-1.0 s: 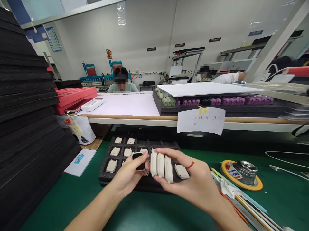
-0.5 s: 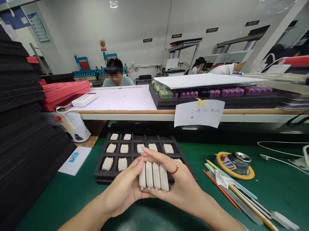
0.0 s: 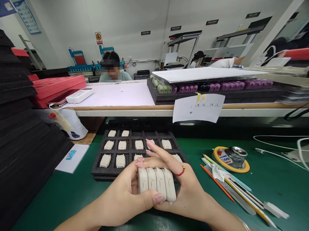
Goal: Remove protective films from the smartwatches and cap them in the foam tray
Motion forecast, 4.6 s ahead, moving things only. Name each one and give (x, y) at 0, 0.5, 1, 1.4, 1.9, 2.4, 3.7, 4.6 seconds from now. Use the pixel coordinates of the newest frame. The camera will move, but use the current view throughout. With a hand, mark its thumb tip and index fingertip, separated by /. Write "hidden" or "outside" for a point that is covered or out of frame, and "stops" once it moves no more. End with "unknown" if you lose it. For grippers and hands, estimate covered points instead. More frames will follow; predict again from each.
cream smartwatch body: (169, 185) (172, 184) (172, 193) (168, 200) (171, 199) (173, 191) (163, 197) (172, 184)
cream smartwatch body: (161, 184) (163, 183) (162, 192) (158, 197) (161, 198) (163, 189) (154, 195) (162, 183)
cream smartwatch body: (152, 181) (154, 181) (153, 189) (148, 194) (151, 199) (153, 187) (145, 193) (154, 183)
cream smartwatch body: (143, 181) (145, 182) (143, 189) (139, 192) (142, 200) (144, 186) (136, 191) (145, 183)
left hand: (167, 195)/(162, 166) (170, 194)/(165, 168) (135, 162)/(156, 163) (178, 228)/(170, 174) (170, 202)/(173, 183) (174, 213)/(163, 161) (175, 214)/(164, 175) (173, 220)/(148, 148)
right hand: (145, 198)/(148, 142) (145, 197)/(151, 141) (143, 205)/(152, 144) (143, 209)/(152, 151) (175, 195)/(145, 143) (145, 201)/(158, 141) (147, 206)/(146, 166) (145, 201)/(153, 134)

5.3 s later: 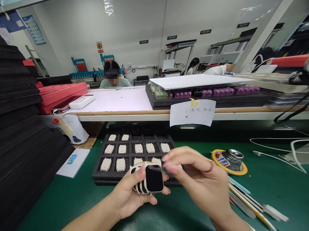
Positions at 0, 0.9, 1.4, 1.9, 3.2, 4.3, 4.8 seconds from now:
cream smartwatch body: (154, 178) (150, 183) (153, 183) (153, 168) (160, 137) stops
cream smartwatch body: (143, 183) (140, 185) (144, 179) (144, 177) (147, 181) (150, 183) (152, 133)
cream smartwatch body: (139, 185) (135, 189) (137, 174) (137, 182) (137, 183) (135, 183) (129, 163)
cream smartwatch body: (134, 180) (130, 181) (132, 173) (132, 175) (133, 185) (130, 180) (127, 173)
left hand: (144, 164)/(159, 169) (137, 168)/(154, 171) (145, 171)/(153, 170) (141, 160)/(149, 161) (141, 159)/(154, 172) (139, 163)/(150, 176) (130, 150)/(136, 157)

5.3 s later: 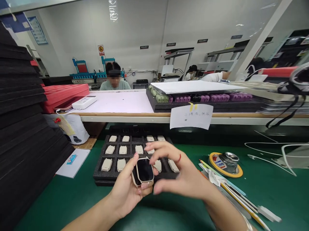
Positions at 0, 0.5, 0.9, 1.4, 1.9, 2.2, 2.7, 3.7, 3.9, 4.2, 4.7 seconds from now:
cream smartwatch body: (145, 171) (150, 179) (151, 180) (152, 185) (152, 158) (137, 134) (138, 138) stops
cream smartwatch body: (137, 178) (139, 184) (139, 187) (141, 186) (142, 183) (151, 193) (151, 178) (152, 181) (151, 180) (153, 179) (150, 175)
clear protective film: hidden (170, 155) (154, 185) hidden hidden hidden hidden hidden hidden hidden hidden
left hand: (138, 152)/(152, 166) (143, 155)/(159, 171) (141, 157)/(159, 175) (146, 163)/(157, 180) (149, 162)/(153, 170) (157, 167)/(163, 186) (146, 156)/(161, 170) (144, 157)/(163, 173) (144, 159)/(160, 173) (149, 161)/(156, 175) (141, 152)/(154, 167)
right hand: (150, 173)/(151, 159) (181, 155)/(183, 159) (174, 191)/(161, 190) (148, 197)/(146, 169) (150, 161)/(147, 144) (136, 137)/(137, 133) (151, 188)/(152, 165) (174, 197)/(157, 190) (160, 201)/(152, 188) (148, 196)/(145, 162) (151, 188)/(148, 159)

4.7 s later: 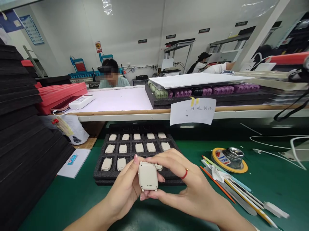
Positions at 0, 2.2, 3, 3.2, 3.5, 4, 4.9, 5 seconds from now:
cream smartwatch body: hidden hidden (164, 165) (155, 165) (157, 177) (169, 184) (170, 189) (169, 190)
stack of cream smartwatch bodies: hidden hidden (147, 162) (144, 168) (145, 174) (152, 180) (153, 189) (153, 188)
left hand: (138, 153)/(153, 167) (142, 122)/(141, 120) (143, 147)/(151, 151) (144, 150)/(153, 155) (148, 157)/(155, 162) (159, 181)/(160, 165) (175, 220)/(166, 168) (175, 218)/(165, 168)
right hand: (150, 190)/(145, 160) (145, 121)/(144, 120) (154, 162)/(153, 150) (148, 162)/(149, 154) (146, 186)/(138, 151) (145, 198)/(148, 147) (147, 201)/(151, 148) (146, 199)/(151, 147)

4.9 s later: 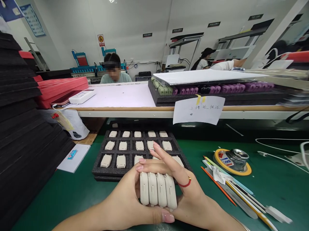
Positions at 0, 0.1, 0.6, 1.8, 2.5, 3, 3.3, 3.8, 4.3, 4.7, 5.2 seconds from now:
cream smartwatch body: (170, 191) (170, 191) (167, 193) (173, 188) (163, 193) (166, 193) (167, 191) (158, 188) (155, 177) (151, 181) (152, 178)
stack of cream smartwatch bodies: (153, 189) (153, 189) (149, 193) (154, 183) (146, 188) (149, 195) (151, 195) (144, 176) (140, 178) (136, 180) (137, 179)
clear protective film: hidden hidden hidden hidden hidden hidden hidden hidden (168, 157) (162, 168) (153, 184)
left hand: (175, 222)/(167, 168) (175, 221)/(166, 168) (174, 209)/(169, 179) (161, 187)/(163, 165) (175, 212)/(164, 171) (167, 204)/(164, 178) (169, 202)/(168, 178) (163, 181)/(161, 159) (147, 164)/(158, 165) (138, 165)/(158, 167) (140, 165)/(153, 165)
right hand: (145, 201)/(153, 147) (145, 199)/(152, 146) (178, 186)/(153, 140) (148, 192)/(160, 142) (148, 196)/(151, 160) (181, 173)/(166, 136) (156, 198)/(143, 146) (146, 186)/(147, 147) (177, 159)/(179, 166) (149, 204)/(148, 162) (173, 197)/(158, 194)

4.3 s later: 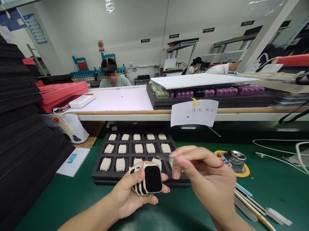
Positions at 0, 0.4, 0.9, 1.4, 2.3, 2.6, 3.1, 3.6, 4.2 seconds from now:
cream smartwatch body: (153, 179) (148, 182) (149, 180) (154, 179) (161, 153) stops
stack of cream smartwatch bodies: (138, 180) (134, 182) (135, 181) (138, 178) (138, 167) (142, 174) (144, 178) (142, 176) (140, 176)
clear protective film: (165, 159) (159, 170) (150, 185) hidden hidden hidden hidden hidden hidden
clear protective film: hidden hidden hidden hidden hidden hidden (175, 131) (158, 159) (145, 174)
left hand: (144, 166)/(156, 167) (135, 167)/(155, 169) (138, 167)/(151, 167) (141, 164)/(153, 169) (136, 153)/(145, 156) (138, 155)/(146, 168) (138, 157)/(152, 167) (136, 156)/(151, 167) (136, 155)/(152, 169)
right hand: (173, 161)/(175, 167) (147, 206)/(145, 164) (169, 198)/(154, 194) (147, 197)/(145, 163) (161, 155)/(158, 143) (147, 184)/(149, 179) (187, 142)/(188, 140) (172, 167)/(166, 168) (155, 186)/(148, 180)

